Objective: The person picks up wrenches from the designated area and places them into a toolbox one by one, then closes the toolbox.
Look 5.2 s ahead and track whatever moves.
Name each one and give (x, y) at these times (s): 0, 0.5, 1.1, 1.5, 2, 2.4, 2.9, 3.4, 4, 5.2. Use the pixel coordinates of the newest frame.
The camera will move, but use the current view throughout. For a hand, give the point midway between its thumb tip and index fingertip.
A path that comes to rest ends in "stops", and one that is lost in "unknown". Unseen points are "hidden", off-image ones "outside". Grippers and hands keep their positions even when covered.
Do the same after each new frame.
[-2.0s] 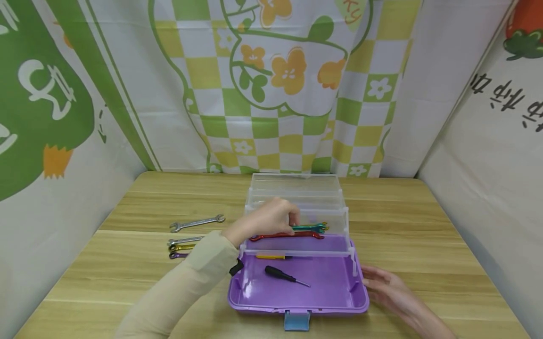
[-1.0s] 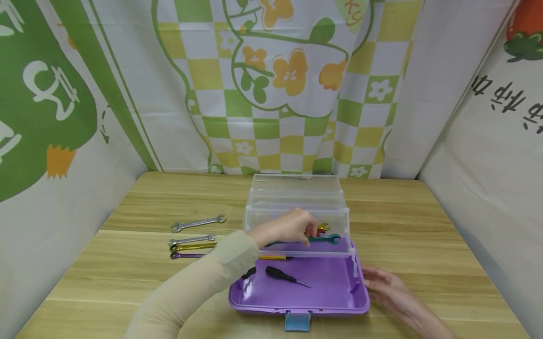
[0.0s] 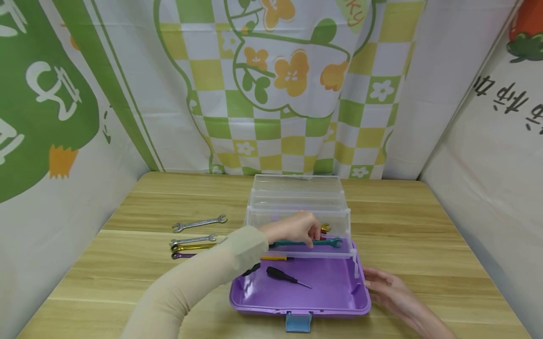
left hand: (307, 243) (308, 242) (308, 243) (308, 244) (307, 242) (300, 237) (281, 230) (254, 228) (227, 235) (202, 248)

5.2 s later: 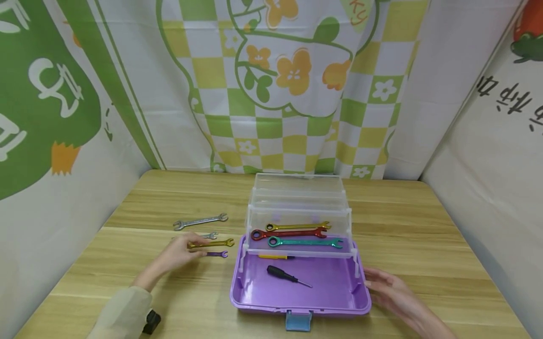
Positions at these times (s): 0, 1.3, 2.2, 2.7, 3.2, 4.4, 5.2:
purple ratchet wrench: (211, 254) (210, 254) (210, 253) (208, 252) (208, 245) (226, 227) (261, 225)
left hand: (203, 247) (201, 252) (201, 253) (199, 253) (197, 247) (218, 230) (251, 227)

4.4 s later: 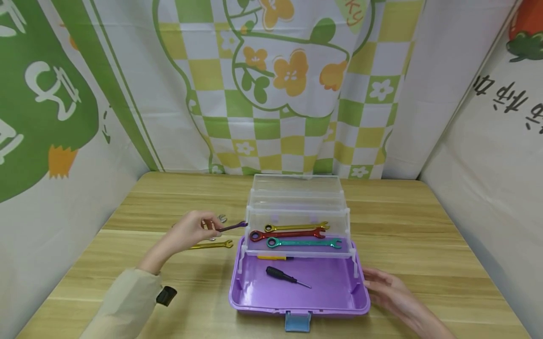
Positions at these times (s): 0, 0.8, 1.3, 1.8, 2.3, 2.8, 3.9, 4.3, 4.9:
purple ratchet wrench: (224, 229) (259, 226) (278, 227) (288, 239) (285, 247) stops
left hand: (216, 231) (250, 228) (267, 230) (278, 238) (281, 246) (282, 248) (282, 248) (284, 245) (280, 238)

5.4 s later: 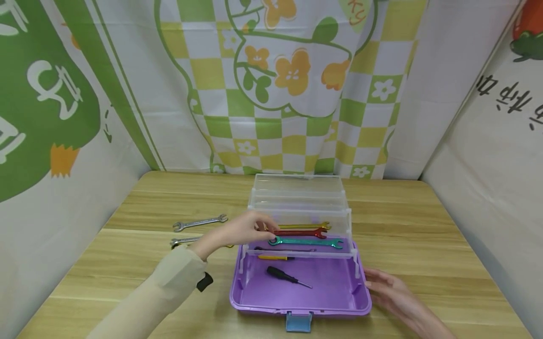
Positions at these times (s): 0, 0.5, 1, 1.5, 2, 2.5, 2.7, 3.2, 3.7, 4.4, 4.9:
gold ratchet wrench: (230, 246) (230, 246) (230, 246) (230, 246) (230, 246) (230, 246) (230, 246) (211, 244) stops
left hand: (270, 234) (250, 229) (235, 230) (223, 235) (213, 240) (210, 242) (209, 242) (208, 243) stops

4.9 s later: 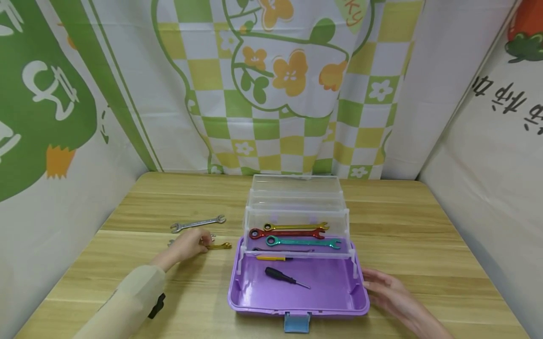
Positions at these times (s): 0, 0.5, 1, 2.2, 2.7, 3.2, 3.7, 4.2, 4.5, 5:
gold ratchet wrench: (210, 247) (209, 243) (208, 237) (224, 204) (238, 196) (257, 189) (280, 189) (296, 194) (300, 198) (298, 204)
left hand: (204, 246) (202, 243) (201, 238) (218, 207) (232, 197) (251, 191) (271, 190) (287, 195) (291, 199) (291, 205)

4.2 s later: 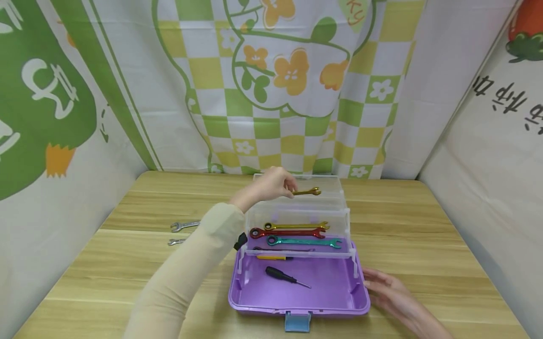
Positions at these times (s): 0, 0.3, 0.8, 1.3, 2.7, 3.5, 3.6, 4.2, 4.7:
gold ratchet wrench: (297, 193) (301, 198) (299, 203) (297, 207) (288, 208) stops
left hand: (287, 194) (292, 198) (292, 204) (291, 206) (288, 199) (266, 193) (262, 194) (236, 207) (218, 221)

